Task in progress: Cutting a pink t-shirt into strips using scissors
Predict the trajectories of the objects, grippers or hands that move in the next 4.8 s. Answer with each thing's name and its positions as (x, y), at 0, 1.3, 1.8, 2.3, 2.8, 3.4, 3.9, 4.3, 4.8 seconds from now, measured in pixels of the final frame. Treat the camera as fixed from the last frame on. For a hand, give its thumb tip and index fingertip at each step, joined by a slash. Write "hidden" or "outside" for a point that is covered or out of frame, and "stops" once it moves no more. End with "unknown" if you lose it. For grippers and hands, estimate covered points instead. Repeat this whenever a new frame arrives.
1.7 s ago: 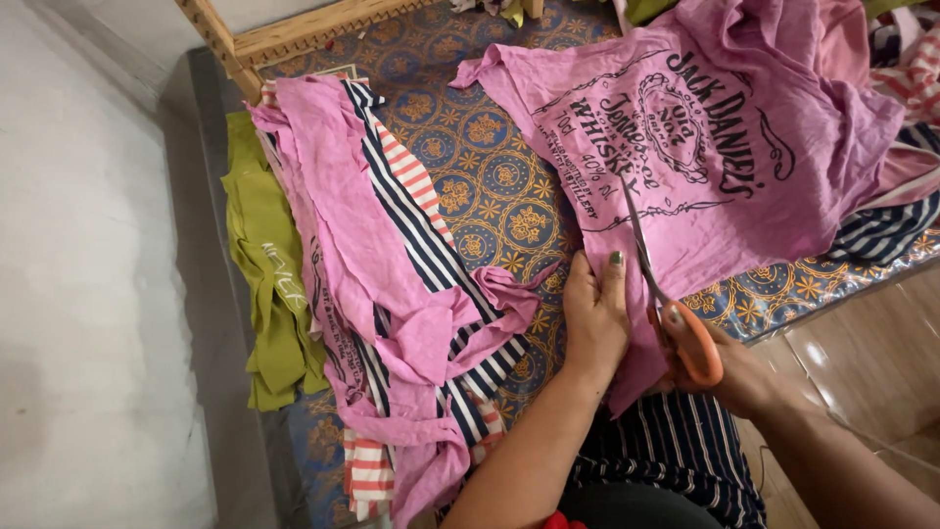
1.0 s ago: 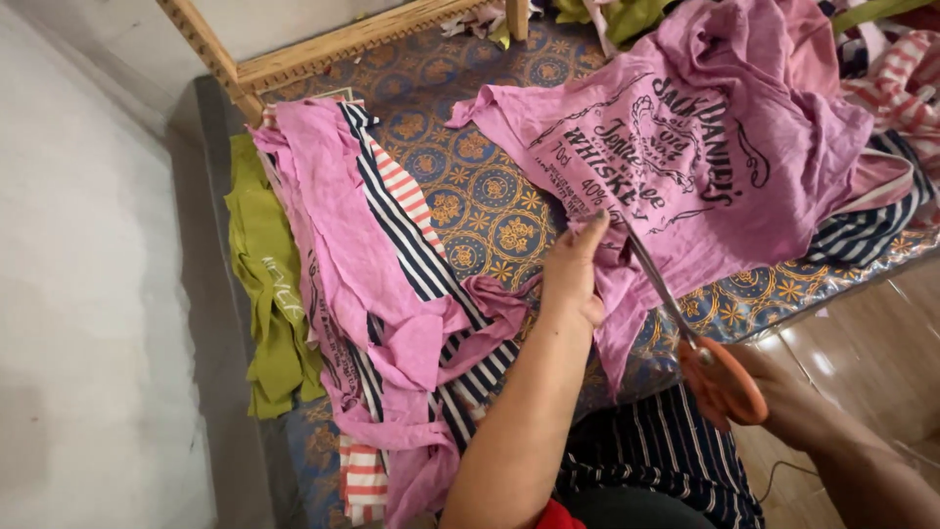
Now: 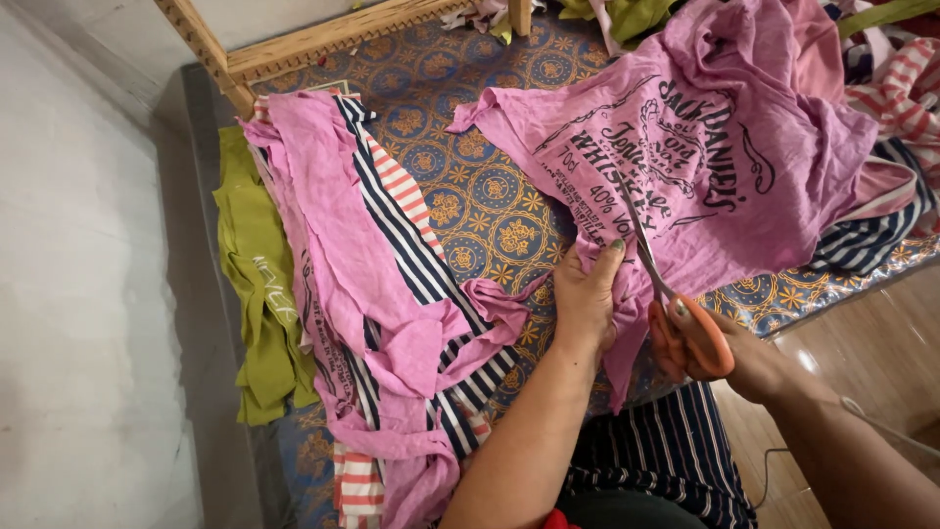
orange-handled scissors: (664, 294) (722, 335) (725, 340) (704, 323) (698, 328) (696, 331) (684, 319) (685, 324) (676, 303)
pink printed t-shirt: (690, 151) (692, 183) (686, 182) (686, 186) (680, 185) (678, 183) (667, 186) stops
left hand: (615, 252)/(606, 256) (604, 260)/(605, 256) (615, 282)/(611, 274) (627, 295)/(623, 284) (630, 291)/(622, 280) (592, 252)/(594, 262) (583, 267)/(583, 275) (583, 267)/(582, 275) (590, 275)/(588, 272)
right hand: (678, 304)/(656, 333) (734, 337)/(730, 378) (736, 347)/(741, 392) (726, 329)/(702, 366) (710, 341)/(716, 373) (713, 342)/(709, 381) (712, 329)/(676, 344) (706, 344)/(680, 349) (691, 314)/(677, 342)

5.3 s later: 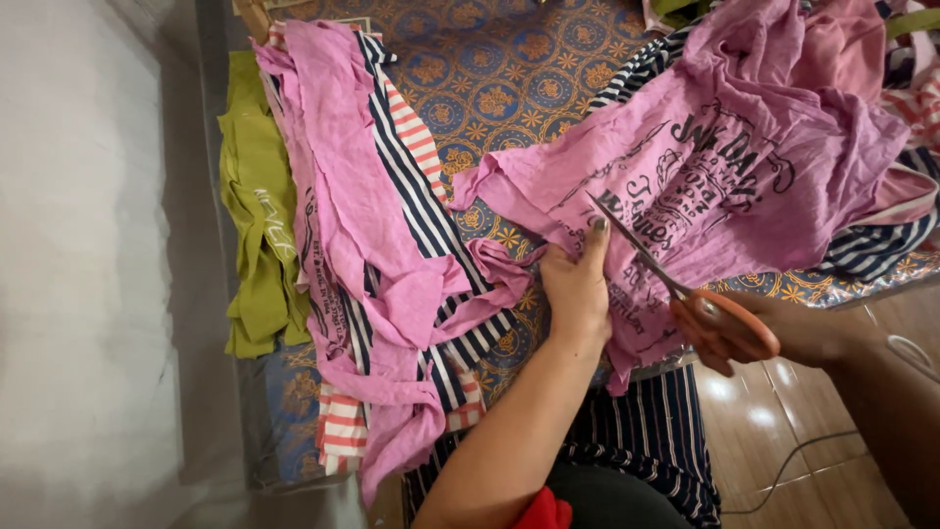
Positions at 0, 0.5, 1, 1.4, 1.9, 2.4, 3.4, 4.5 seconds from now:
orange-handled scissors: (687, 295) (671, 284) (677, 298) (684, 305) (651, 296) (654, 297) (632, 294) (611, 290)
left hand: (600, 227)/(595, 246) (613, 244)/(610, 250) (572, 211)/(576, 225) (555, 220)/(550, 240) (571, 240)/(564, 237) (558, 222)/(555, 240) (539, 228)/(562, 264) (549, 257)/(565, 275)
right hand: (707, 306)/(681, 333) (684, 301)/(672, 326) (690, 309)/(681, 336) (699, 296)/(689, 355) (665, 312)/(655, 341) (670, 313)/(669, 343) (643, 304)/(642, 340) (623, 309)/(626, 338)

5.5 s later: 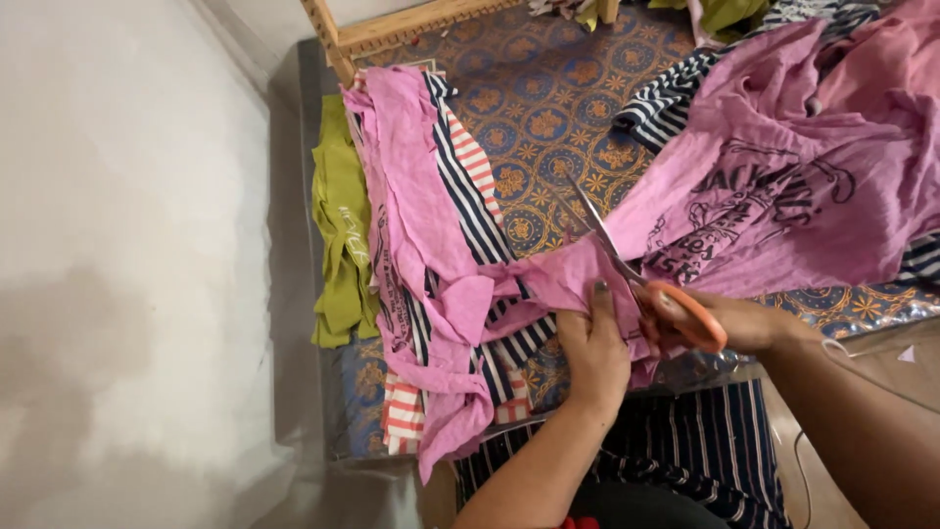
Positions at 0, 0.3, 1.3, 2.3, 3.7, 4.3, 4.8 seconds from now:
orange-handled scissors: (646, 287) (646, 276) (775, 238) (834, 191) (782, 193) (812, 195) (841, 204)
pink printed t-shirt: (764, 198) (744, 203) (744, 203) (744, 203) (668, 189) (642, 208) (665, 206)
pink strip with small print: (580, 279) (580, 269) (359, 187) (433, 232) stops
navy and white striped cloth: (664, 100) (664, 100) (664, 100) (720, 16) (734, 16) stops
left hand: (603, 286)/(615, 280) (598, 294)/(615, 295) (314, 37)/(308, 24) (711, 5)/outside (716, 361)/(719, 277) (508, 126)/(504, 129) (629, 128)/(607, 110)
right hand: (654, 298)/(645, 325) (651, 297)/(644, 307) (763, 230)/(768, 237) (784, 204)/(771, 217) (785, 218)/(795, 226) (781, 218)/(795, 199) (826, 211)/(815, 206)

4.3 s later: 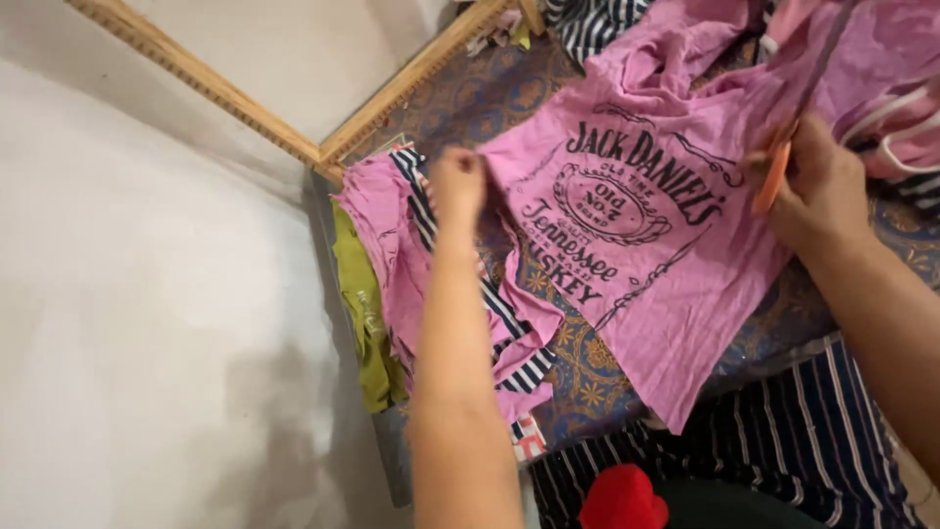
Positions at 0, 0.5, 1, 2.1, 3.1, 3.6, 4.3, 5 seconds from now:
orange-handled scissors: (789, 132) (826, 132) (840, 160) (728, 283) (735, 261) (726, 410) (649, 335) (621, 310)
pink printed t-shirt: (639, 184) (646, 185) (608, 157) (612, 164) (603, 168) (601, 157) (593, 165) (599, 167)
left hand: (473, 161)/(473, 164) (569, 131)/(547, 118) (590, 104)/(554, 77) (640, 336)/(634, 312) (616, 333)/(623, 314) (602, 318)/(602, 307) (598, 320)/(599, 309) (602, 323)/(607, 318)
right hand: (762, 168)/(770, 144) (810, 146)/(796, 144) (798, 167)/(809, 171) (712, 313)/(714, 304) (724, 284)/(715, 280) (732, 412)/(733, 464) (646, 344)/(679, 384) (635, 331)/(655, 367)

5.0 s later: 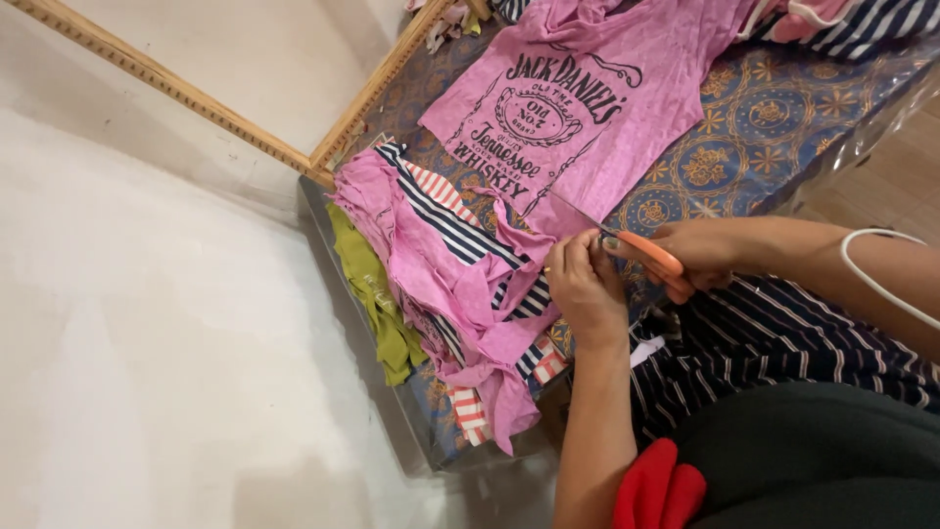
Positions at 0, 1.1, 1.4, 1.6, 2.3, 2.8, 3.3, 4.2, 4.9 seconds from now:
orange-handled scissors: (617, 238) (592, 214) (591, 208) (597, 205) (581, 194) (577, 196) (565, 187) (548, 171) (528, 165)
pink printed t-shirt: (570, 100) (559, 97) (558, 96) (564, 93) (559, 96) (559, 101) (560, 103) (555, 108) (536, 115)
left hand: (598, 239)/(602, 235) (597, 248)/(593, 243) (595, 248)/(595, 235) (594, 246)/(586, 230) (622, 252)/(605, 222) (623, 248)/(617, 230) (623, 253)/(624, 242) (628, 256)/(628, 251) (623, 263)/(619, 262)
right hand: (634, 253)/(659, 286) (602, 222)/(628, 252) (598, 223)/(625, 247) (603, 220)/(628, 243) (591, 202)/(618, 227) (595, 215)/(612, 232) (587, 201)/(604, 221) (539, 174)/(576, 204) (517, 163)/(551, 193)

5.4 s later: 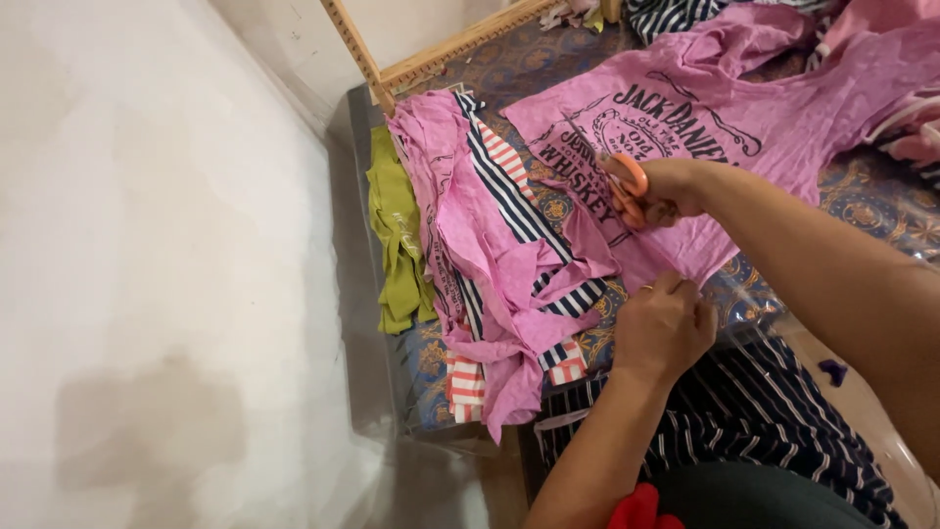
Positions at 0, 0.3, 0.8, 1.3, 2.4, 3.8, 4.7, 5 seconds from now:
orange-handled scissors: (611, 168) (607, 166) (596, 155) (575, 139) (542, 112) (737, 98) (763, 85) (760, 83)
pink printed t-shirt: (670, 125) (668, 125) (673, 121) (668, 114) (661, 113) (677, 147) stops
pink strip printed WHISKEY: hidden hidden hidden (565, 187) (564, 188) (582, 190) (462, 217) (473, 188)
left hand: (699, 306)/(691, 306) (696, 306)/(689, 307) (695, 309)/(688, 308) (692, 308)/(682, 303) (692, 306)/(682, 305) (649, 315)/(655, 296) (420, 84)/(392, 57) (651, 139)/(648, 152)
right hand: (603, 159)/(618, 203) (606, 179)/(619, 195) (590, 149)/(607, 186) (570, 137)/(588, 169) (536, 92)/(558, 141) (717, 92)/(717, 88) (738, 102)/(736, 110) (743, 91)/(737, 102)

